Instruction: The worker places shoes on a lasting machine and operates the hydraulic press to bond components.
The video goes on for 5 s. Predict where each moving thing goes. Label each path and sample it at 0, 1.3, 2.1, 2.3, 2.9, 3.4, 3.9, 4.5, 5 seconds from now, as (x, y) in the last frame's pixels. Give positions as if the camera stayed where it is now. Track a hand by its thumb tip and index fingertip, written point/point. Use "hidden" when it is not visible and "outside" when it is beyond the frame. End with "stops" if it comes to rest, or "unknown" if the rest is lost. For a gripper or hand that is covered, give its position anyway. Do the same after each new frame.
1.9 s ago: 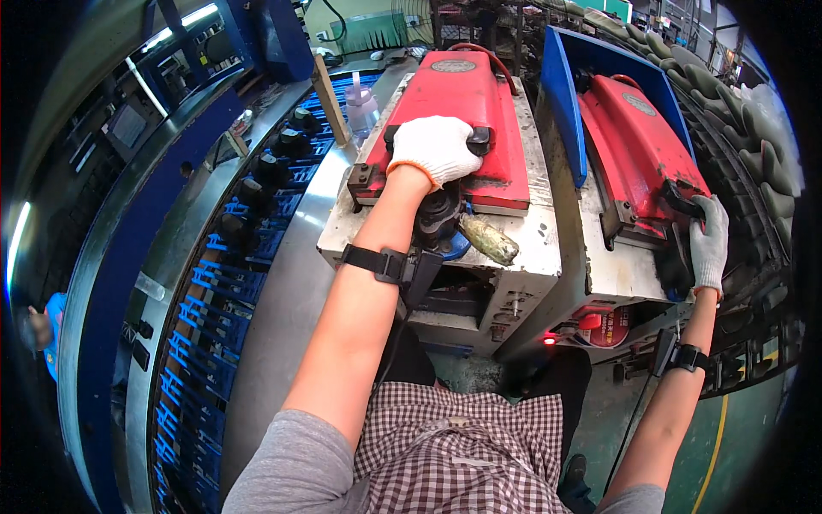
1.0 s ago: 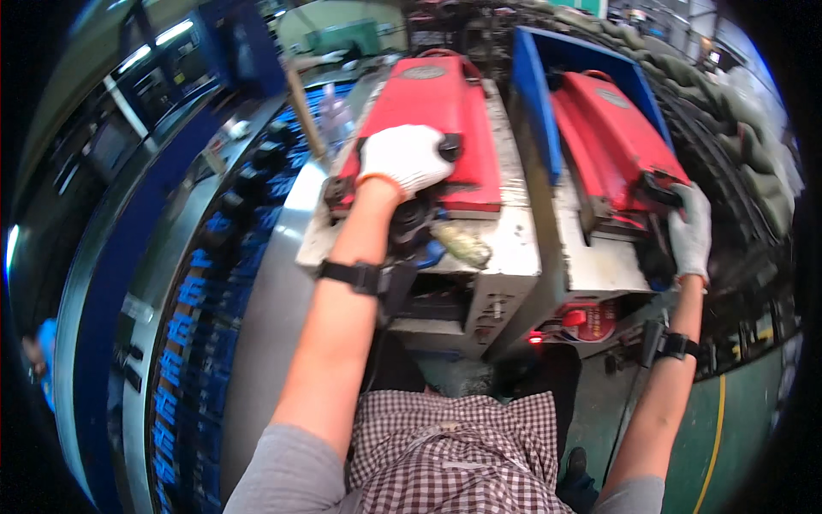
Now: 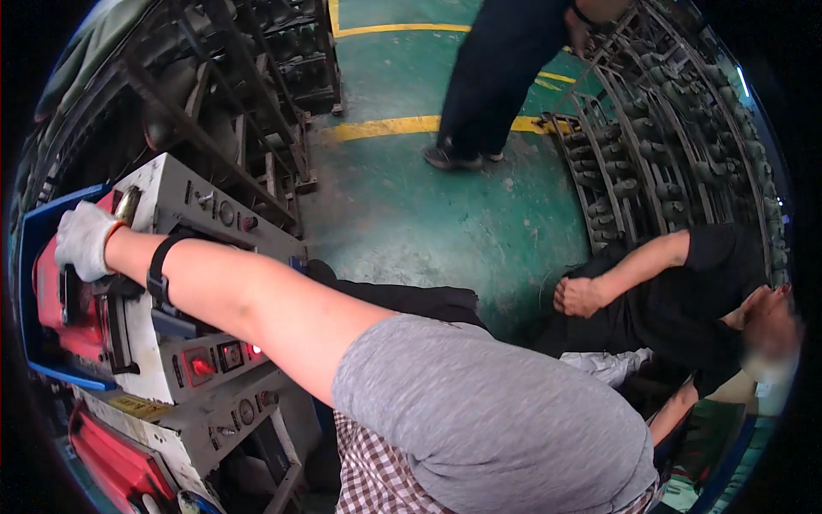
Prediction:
black shoe on a last: hidden hidden (141, 509) (136, 484) outside outside outside outside hidden
left hand: (146, 497)/(139, 498) (152, 495)/(162, 501) unknown
right hand: (78, 266)/(70, 268) outside (153, 502)/(133, 488) (161, 499)/(128, 479) unknown

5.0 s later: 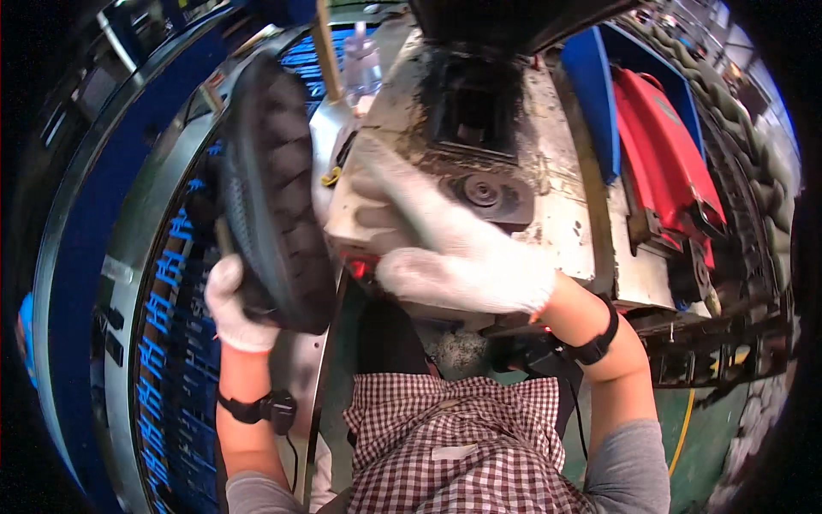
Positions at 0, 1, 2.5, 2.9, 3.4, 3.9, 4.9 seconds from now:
red press lid with black handle: (514, 19) outside (489, 91) (484, 84) stops
red press lid with black handle: (665, 154) (665, 154) (665, 154) (665, 154) (724, 143) (740, 115) (719, 97)
black shoe on a last: (276, 193) (485, 92) hidden hidden hidden hidden hidden
black shoe on a last: hidden hidden hidden hidden (678, 210) (667, 176) (217, 261)
left hand: (225, 257)/(270, 202) outside (531, 104)/(507, 106) (658, 229)/(655, 209) (719, 176)/(738, 154) (740, 113)/(738, 70) (219, 247)/(218, 247)
right hand: (385, 266)/(377, 147) (463, 97)/(487, 82) (708, 272)/(710, 253) (684, 306)/(696, 292) (689, 218)/(694, 205) (678, 163)/(675, 166) (550, 227)/(542, 202)

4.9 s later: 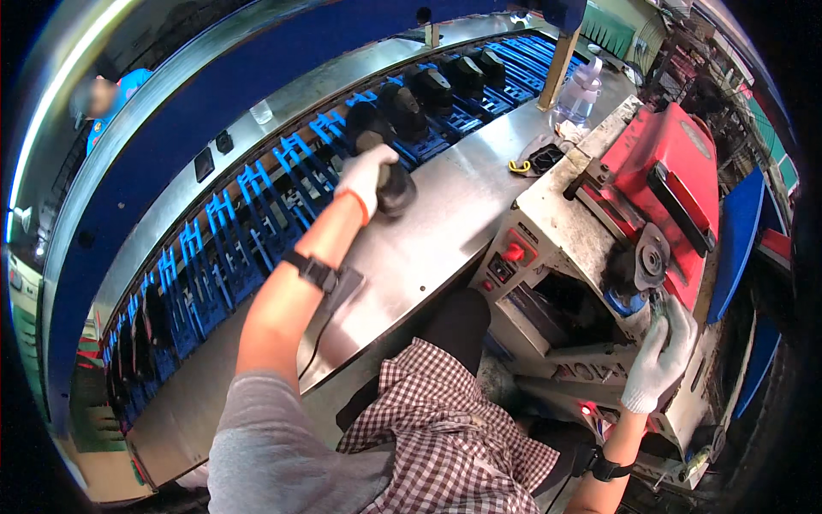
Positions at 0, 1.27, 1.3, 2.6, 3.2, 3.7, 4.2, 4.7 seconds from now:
black shoe on a last: (380, 161) (520, 117) stops
left hand: (392, 151)/(386, 151) (675, 237)/(681, 220) (680, 240)/(679, 222) (687, 255)/(667, 224) (689, 257)/(670, 228) (692, 258)/(668, 226) (699, 250)/(668, 227) (699, 247)/(669, 229)
right hand: (664, 321)/(671, 299) (639, 292)/(652, 275) (639, 291)/(652, 274) (638, 287)/(650, 272) (640, 289)/(653, 271) (641, 292)/(656, 275) stops

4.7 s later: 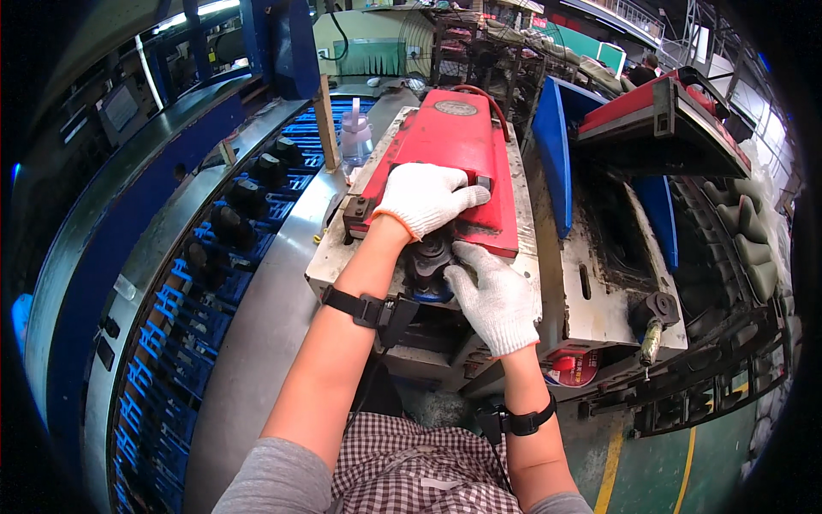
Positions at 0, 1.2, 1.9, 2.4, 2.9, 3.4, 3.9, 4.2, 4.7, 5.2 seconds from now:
red press lid with black handle: (661, 128) (661, 128) (661, 128) (661, 128) (661, 128) (639, 124) (663, 165) (639, 209) stops
latch lever with tape-wrapped handle: (656, 326) (656, 326) (656, 326) (656, 326) (656, 326) (656, 326) (656, 326) (673, 316) (682, 315) (720, 332)
black shoe on a last: hidden (150, 384) (206, 340) (331, 255) (650, 232) (621, 222) (647, 223) hidden hidden hidden
left hand: (485, 195)/(452, 202) (199, 291)/(173, 287) (143, 378)/(149, 370) (247, 319)/(296, 236) (655, 145)/(633, 73) (694, 88)/(685, 71) (692, 144)/(690, 122) (650, 241)/(676, 224) (628, 267)/(661, 251) (612, 273)/(628, 243)
right hand: (450, 271)/(461, 249) (477, 261)/(477, 242) (455, 272)/(465, 249) (412, 370)/(434, 263) (666, 242)/(645, 234) (609, 242)/(620, 208) (650, 271)/(658, 244) (622, 351)/(633, 329) (681, 335)/(686, 321) (659, 278)/(668, 257)

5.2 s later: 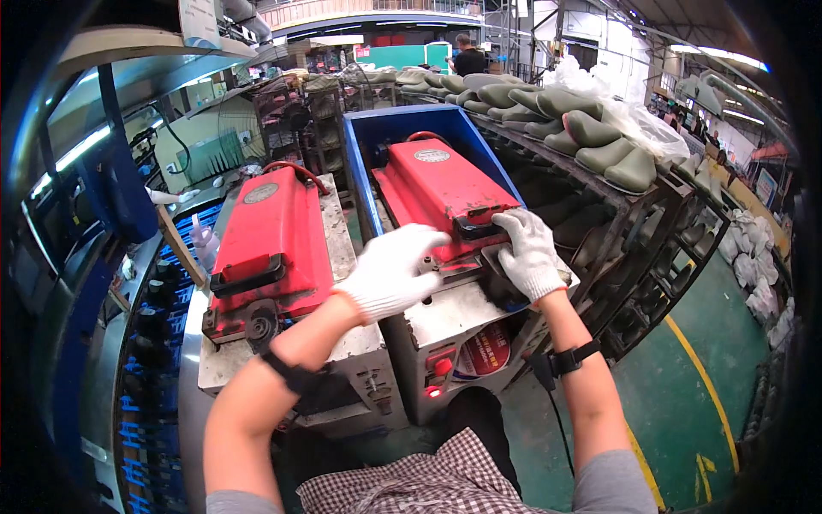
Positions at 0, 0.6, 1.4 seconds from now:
left hand: (429, 273)/(436, 237) (283, 289)/(270, 280) (283, 280)/(272, 274)

